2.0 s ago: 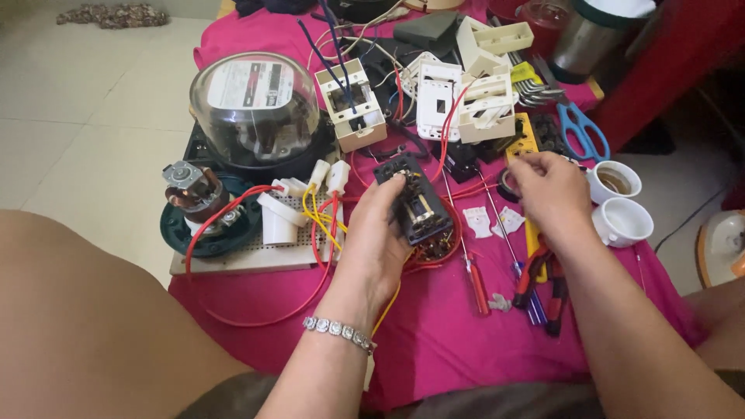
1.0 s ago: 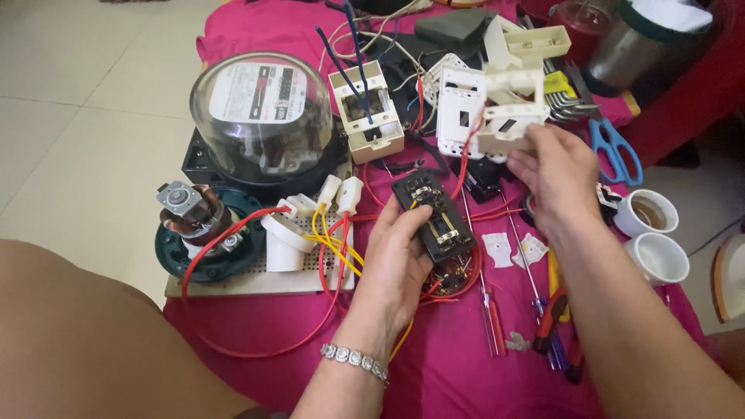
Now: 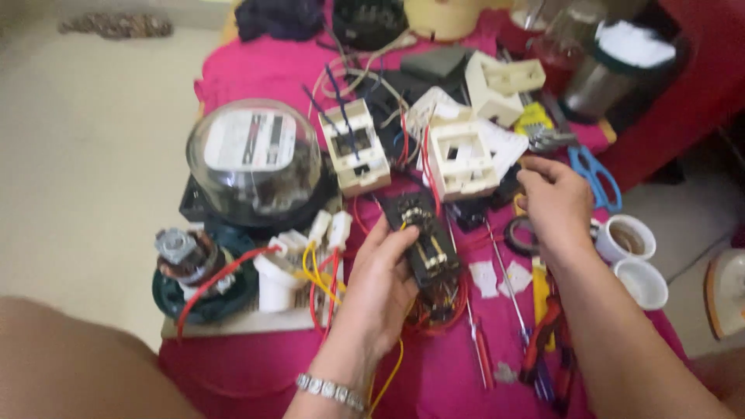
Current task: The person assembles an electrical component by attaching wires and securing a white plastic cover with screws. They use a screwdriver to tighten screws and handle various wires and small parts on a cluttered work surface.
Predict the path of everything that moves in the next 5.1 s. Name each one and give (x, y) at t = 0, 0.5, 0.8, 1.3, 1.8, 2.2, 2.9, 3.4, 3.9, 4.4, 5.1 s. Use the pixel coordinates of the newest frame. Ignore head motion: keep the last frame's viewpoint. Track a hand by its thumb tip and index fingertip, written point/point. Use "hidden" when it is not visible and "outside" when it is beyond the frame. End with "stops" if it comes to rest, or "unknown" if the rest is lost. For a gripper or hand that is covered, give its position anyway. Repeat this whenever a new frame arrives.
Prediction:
black socket base with yellow wires and plug: (424, 241) (425, 313) (427, 323) (420, 319) (418, 324) (396, 305) (418, 281) (421, 278) (426, 280) (427, 281) (416, 288)
white socket cover: (514, 77) (516, 156) (522, 165) (524, 168) (496, 314) (513, 344) (524, 329) (499, 345) (500, 336) (509, 312) (469, 338)
left hand: (410, 236)/(419, 213) (418, 298)/(426, 281) (416, 307)/(427, 290) (410, 301)/(421, 283) (404, 310)/(412, 288) (378, 283)/(373, 269) (389, 267)/(392, 245) (397, 262)/(397, 239) (399, 261)/(397, 238) (394, 256)/(397, 238) (391, 253)/(404, 243)
right hand: (525, 176)/(523, 166) (521, 192)/(521, 150) (531, 180)/(520, 155) (538, 177)/(543, 167) (506, 279)/(496, 271) (469, 313)/(480, 289) (509, 265)/(504, 255) (499, 272)/(489, 267) (507, 265)/(493, 262) (523, 250)/(507, 255) (482, 282)/(467, 249)

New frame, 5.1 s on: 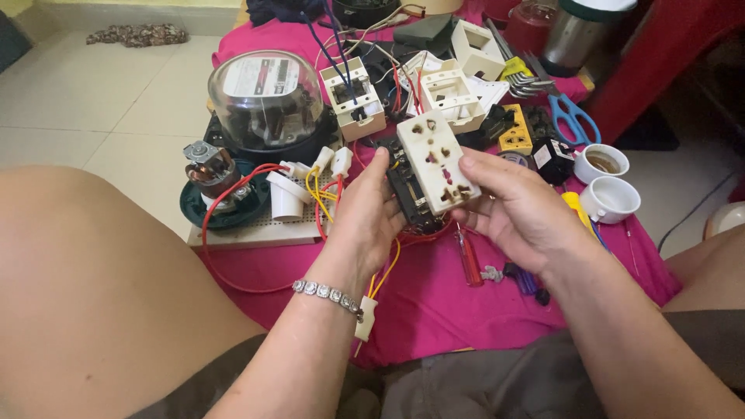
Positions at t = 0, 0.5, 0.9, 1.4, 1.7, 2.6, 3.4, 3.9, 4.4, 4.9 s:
black socket base with yellow wires and plug: (406, 190) (404, 189) (405, 196) (410, 205) (412, 205) (388, 171) (477, 145) hidden hidden hidden
white socket cover: (438, 162) (434, 161) (427, 169) (422, 175) (421, 175) (392, 161) (491, 171) (462, 183) (434, 171) (437, 174)
left hand: (382, 148)/(395, 158) (379, 140)/(398, 153) (384, 132)/(400, 151) (430, 162)/(405, 156) (434, 161)/(413, 157) (380, 134)/(374, 151) (463, 174)/(453, 185) (480, 195)/(452, 178) (453, 176)/(426, 172) (455, 176)/(434, 175)
right hand: (457, 159)/(448, 149) (456, 161)/(448, 153) (444, 166)/(442, 161) (441, 173)/(440, 167) (431, 176)/(434, 167) (411, 191)/(422, 184) (519, 118)/(505, 127) (473, 138)/(470, 129) (455, 155)/(452, 148) (450, 158)/(447, 154)

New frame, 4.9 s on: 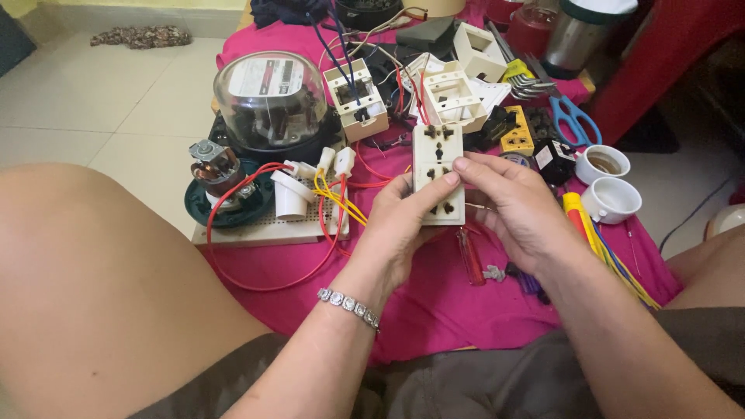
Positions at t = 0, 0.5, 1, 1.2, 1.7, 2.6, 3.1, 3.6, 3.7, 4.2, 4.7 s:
black socket base with yellow wires and plug: hidden (440, 149) (478, 153) (482, 153) (457, 155) (301, 149) (312, 149) (326, 154) (333, 157) (340, 158) (341, 157)
white socket cover: (439, 175) (452, 163) (472, 182) (471, 184) (465, 172) (338, 159) (347, 163) (357, 171) (363, 173) (369, 177) (370, 177)
red dish of screws: (434, 230) (434, 230) (434, 230) (434, 230) (434, 230) (434, 230) (426, 213) (441, 221) stops
left hand: (458, 176)/(436, 175) (450, 190)/(430, 162) (450, 196)/(465, 152) (451, 192)/(469, 151) (448, 196)/(446, 147) (339, 146)/(314, 144) (350, 150)/(325, 146) (361, 157)/(334, 151) (368, 160)/(342, 154) (376, 164)/(354, 158) (376, 163)/(356, 158)
right hand: (452, 158)/(449, 154) (435, 164)/(438, 138) (474, 188)/(472, 156) (478, 192)/(468, 148) (443, 182)/(443, 158) (475, 210)/(471, 201) (462, 218)/(469, 216) (481, 211)/(480, 206) (478, 204)/(476, 195) (464, 200)/(447, 204) (450, 212)/(441, 205)

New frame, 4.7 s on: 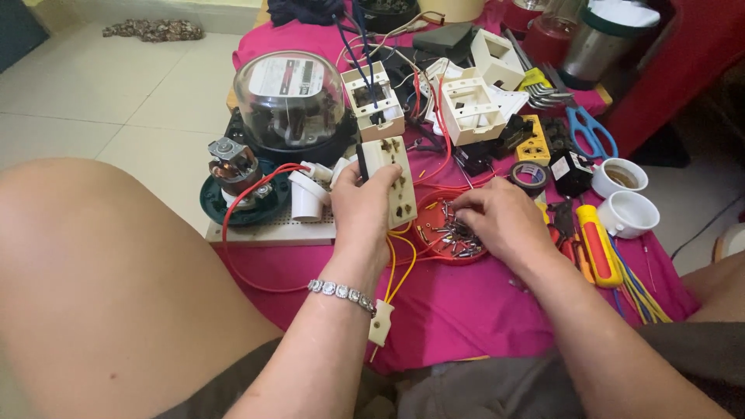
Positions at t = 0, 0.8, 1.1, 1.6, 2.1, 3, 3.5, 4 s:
right hand: (466, 218)/(457, 211) (485, 205)/(479, 198) (500, 204)/(490, 196) (486, 218)/(477, 215) (482, 228)/(475, 221) (483, 176)/(478, 173) (477, 224)/(474, 214) (456, 241)/(448, 235)

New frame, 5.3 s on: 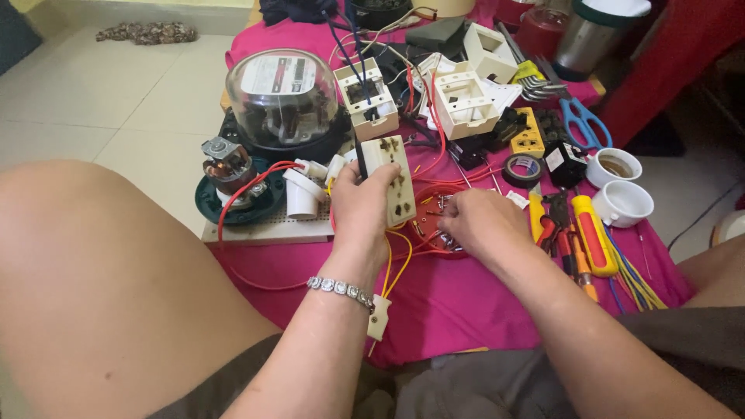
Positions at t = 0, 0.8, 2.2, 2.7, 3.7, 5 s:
right hand: (448, 226)/(450, 231) (490, 195)/(490, 183) (483, 213)/(478, 212) (501, 200)/(492, 197) (479, 204)/(463, 204) (477, 201)/(451, 199)

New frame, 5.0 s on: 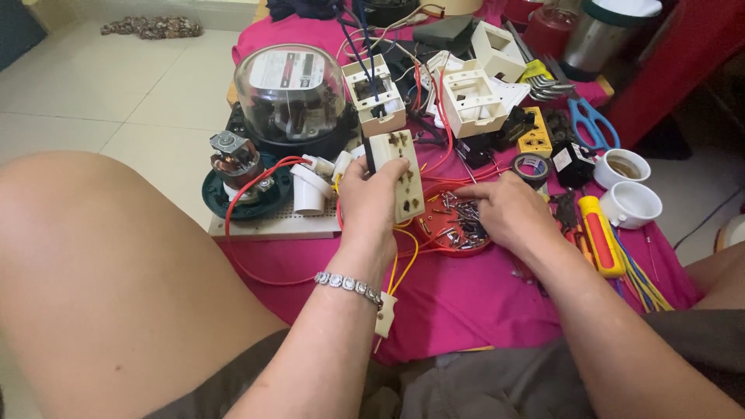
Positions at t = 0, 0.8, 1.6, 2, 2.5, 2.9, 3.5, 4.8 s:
black socket base with yellow wires and plug: (369, 155) (369, 155) (370, 156) (370, 156) (372, 155) (371, 156) (370, 156) (415, 156)
white socket cover: (398, 176) (398, 176) (399, 177) (399, 177) (399, 176) (399, 175) (398, 175) (440, 180)
small metal screw: hidden hidden hidden hidden hidden hidden (475, 201) (453, 149)
left hand: (405, 162)/(382, 157) (404, 163)/(381, 156) (402, 162)/(381, 156) (405, 162)/(383, 158) (406, 162)/(385, 157) (407, 161)/(384, 156) (404, 162)/(383, 155) (452, 176)/(432, 150)
right hand: (486, 201)/(460, 198) (486, 198)/(468, 196) (494, 229)/(478, 227) (498, 229)/(479, 232) (498, 221)/(475, 222) (474, 218)/(470, 215) (481, 205)/(481, 214) (459, 154)/(460, 143)

